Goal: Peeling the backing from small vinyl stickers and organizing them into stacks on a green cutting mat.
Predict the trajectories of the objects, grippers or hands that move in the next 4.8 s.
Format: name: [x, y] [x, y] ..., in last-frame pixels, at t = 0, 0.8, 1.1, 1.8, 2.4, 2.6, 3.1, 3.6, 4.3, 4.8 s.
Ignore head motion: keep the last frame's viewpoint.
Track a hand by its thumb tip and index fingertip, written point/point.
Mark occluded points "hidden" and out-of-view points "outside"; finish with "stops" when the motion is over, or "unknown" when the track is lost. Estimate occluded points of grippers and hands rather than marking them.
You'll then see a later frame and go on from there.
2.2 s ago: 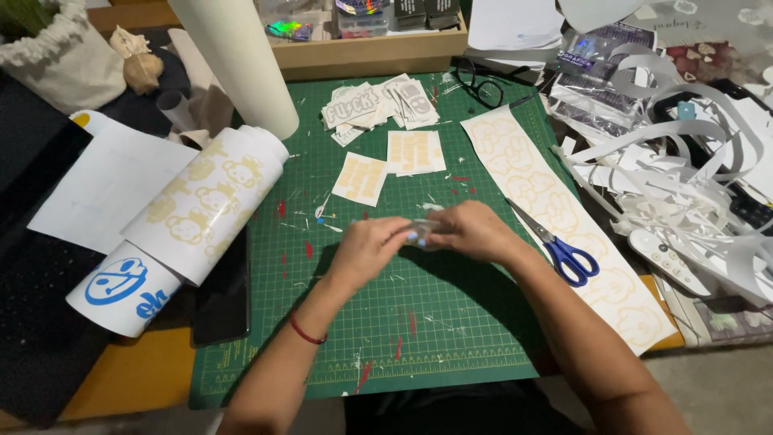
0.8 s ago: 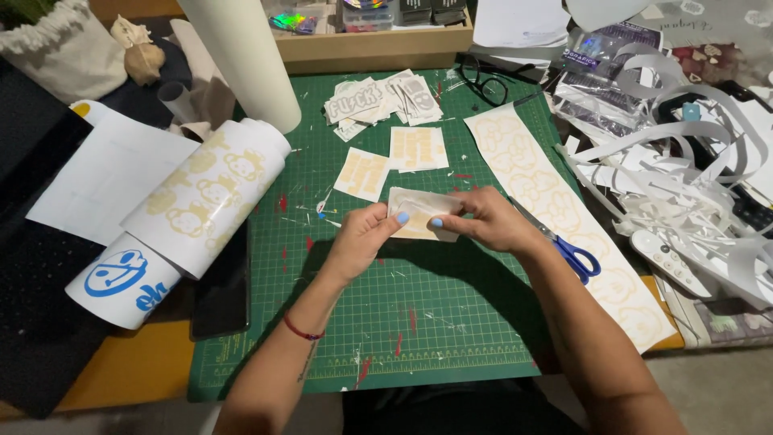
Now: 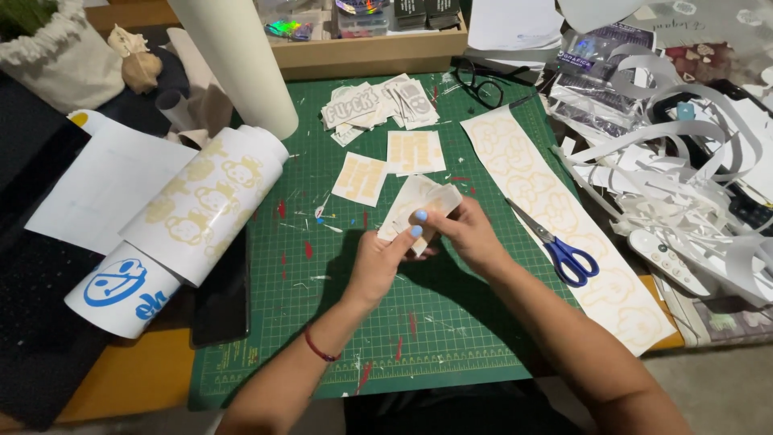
bunch of small yellow-and-white stickers: [418, 210] [418, 211] [413, 209] [420, 213] [417, 211] [434, 211] [417, 225] [416, 224] [419, 218] [423, 223]
left hand: [425, 227]/[432, 234] [429, 222]/[435, 234] [417, 225]/[428, 236] [432, 229]/[441, 240] [422, 228]/[431, 238] [425, 241]/[429, 238] [438, 242]/[435, 256] [432, 241]/[426, 260] [441, 233]/[435, 258] [433, 230]/[431, 278]
right hand: [413, 218]/[417, 216] [428, 194]/[430, 224] [414, 209]/[419, 220] [437, 195]/[438, 229] [431, 201]/[435, 212] [446, 200]/[451, 207] [413, 236]/[408, 205] [420, 215]/[426, 227] [422, 215]/[425, 233] [427, 209]/[436, 230]

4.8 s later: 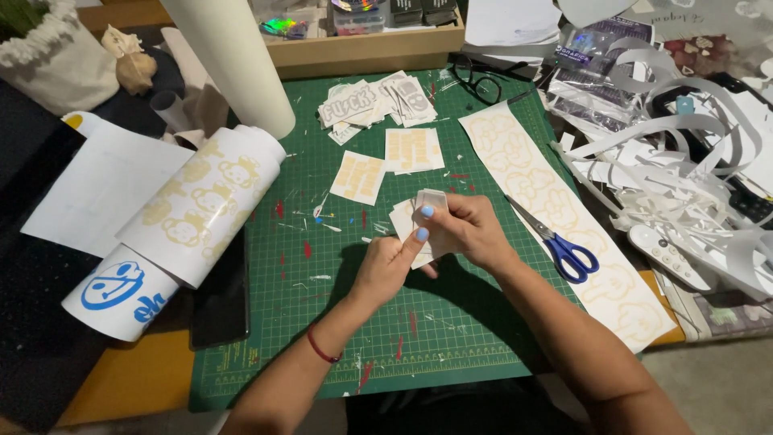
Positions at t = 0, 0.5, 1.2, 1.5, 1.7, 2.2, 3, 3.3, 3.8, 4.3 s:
bunch of small yellow-and-white stickers: [419, 224] [431, 220] [442, 196] stops
square sticker with yellow lettering: [414, 150] [414, 150] [414, 150] [414, 150] [414, 150] [406, 150] [416, 124] [457, 100] [436, 248] [430, 276]
left hand: [431, 229]/[430, 277] [411, 231]/[408, 258] [385, 220]/[382, 230] [385, 221]/[385, 217] [386, 224]/[386, 215] [432, 259]/[421, 208] [432, 253]/[424, 201] [427, 238]/[418, 190] [363, 232]/[363, 195] [425, 294]/[426, 287]
right hand: [425, 207]/[434, 229] [428, 205]/[440, 216] [431, 154]/[437, 133] [427, 149]/[430, 129] [419, 148]/[429, 130] [411, 146]/[424, 127] [446, 110]/[448, 107] [489, 96]/[500, 84] [453, 220]/[441, 194] [446, 302]/[432, 294]

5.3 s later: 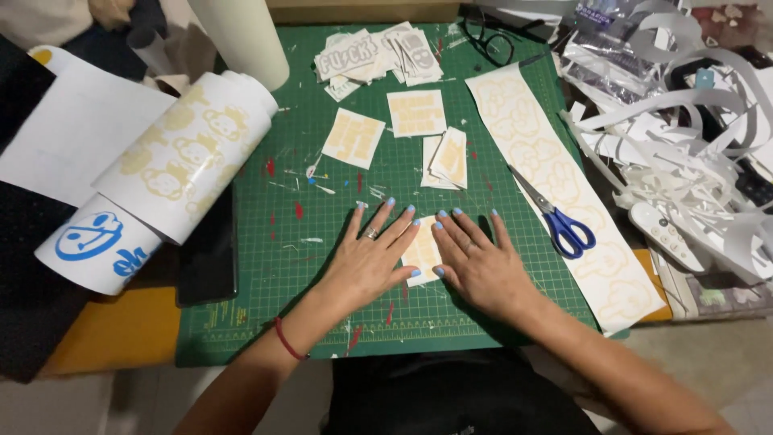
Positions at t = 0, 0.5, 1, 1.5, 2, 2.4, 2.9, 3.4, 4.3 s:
left hand: [418, 271]/[416, 227] [422, 266]/[425, 239] [423, 270]/[424, 230] [421, 281]/[408, 216] [416, 249]/[418, 241] [414, 264]/[417, 237] [414, 281]/[413, 228] [413, 249]/[424, 222] [417, 255]/[426, 223]
right hand: [434, 270]/[434, 229] [435, 279]/[420, 265] [437, 269]/[427, 254] [429, 272]/[439, 225] [435, 260]/[426, 248] [430, 267]/[431, 235] [431, 285]/[430, 224] [430, 246]/[438, 213] [429, 286]/[433, 214]

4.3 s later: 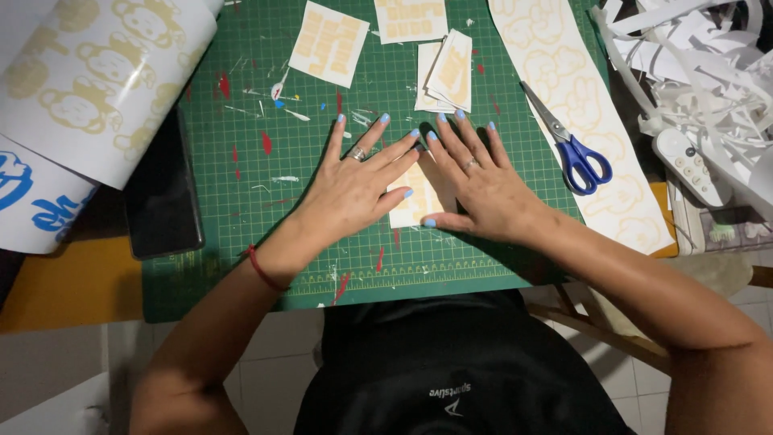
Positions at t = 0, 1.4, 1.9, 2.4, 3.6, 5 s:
square sticker with yellow lettering: [418, 191] [402, 135] stops
square sticker with yellow lettering: [329, 43] [328, 74] [397, 142] [403, 173] [391, 171] [404, 168]
left hand: [409, 189]/[420, 149] [349, 113]/[343, 79] [391, 167]/[409, 155] [397, 175]/[399, 147] [385, 176]/[386, 127] [382, 196]/[384, 147]
right hand: [423, 224]/[429, 139] [419, 232]/[408, 193] [452, 196]/[449, 162] [416, 185]/[399, 167] [407, 201]/[401, 144] [434, 218]/[432, 183]

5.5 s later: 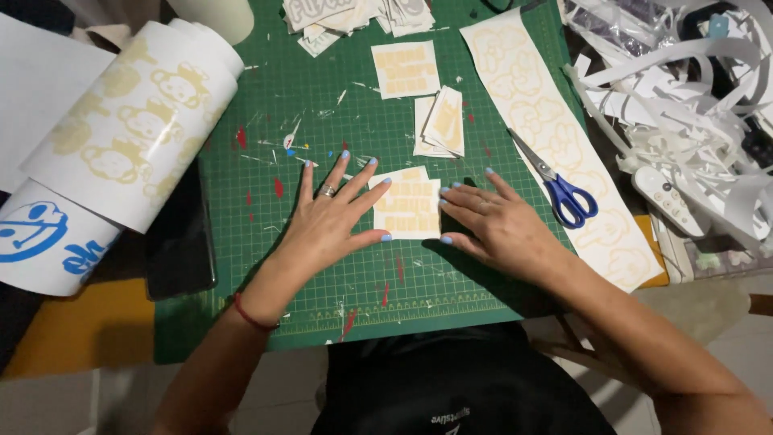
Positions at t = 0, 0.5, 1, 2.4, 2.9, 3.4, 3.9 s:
square sticker with yellow lettering: [407, 210] [403, 209] [387, 202] [387, 202] [387, 202] [387, 202] hidden
square sticker with yellow lettering: [406, 69] [406, 69] [405, 72] [389, 45] [370, 181] [414, 205] [412, 211]
left hand: [389, 236]/[388, 186] [389, 235]/[389, 187] [383, 229]/[376, 178] [373, 212]/[367, 172] [362, 198]/[366, 174] [390, 230]/[378, 237] [374, 202]/[368, 204]
right hand: [443, 241]/[443, 209] [444, 264]/[436, 237] [421, 78]/[417, 29] [421, 3]/outside [397, 147]/[378, 142] [426, 156]/[424, 159] [409, 161]/[397, 159]

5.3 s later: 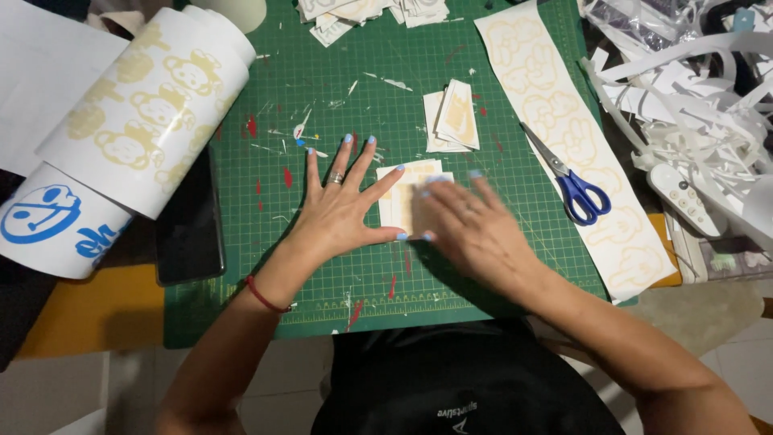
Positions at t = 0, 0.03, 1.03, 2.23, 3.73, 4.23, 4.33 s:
square sticker with yellow lettering: [422, 203] [421, 201] [422, 200] [418, 200] [418, 327] [415, 223] [423, 215]
left hand: [405, 237]/[400, 172] [405, 237]/[400, 171] [404, 237]/[399, 172] [397, 220]/[400, 167] [380, 350]/[361, 366] [382, 243]/[383, 225] [387, 233]/[383, 222]
right hand: [419, 237]/[422, 198] [413, 241]/[411, 203] [438, 230]/[440, 195] [444, 221]/[433, 189] [408, 319]/[387, 278] [441, 222]/[440, 210] [442, 220]/[440, 205]

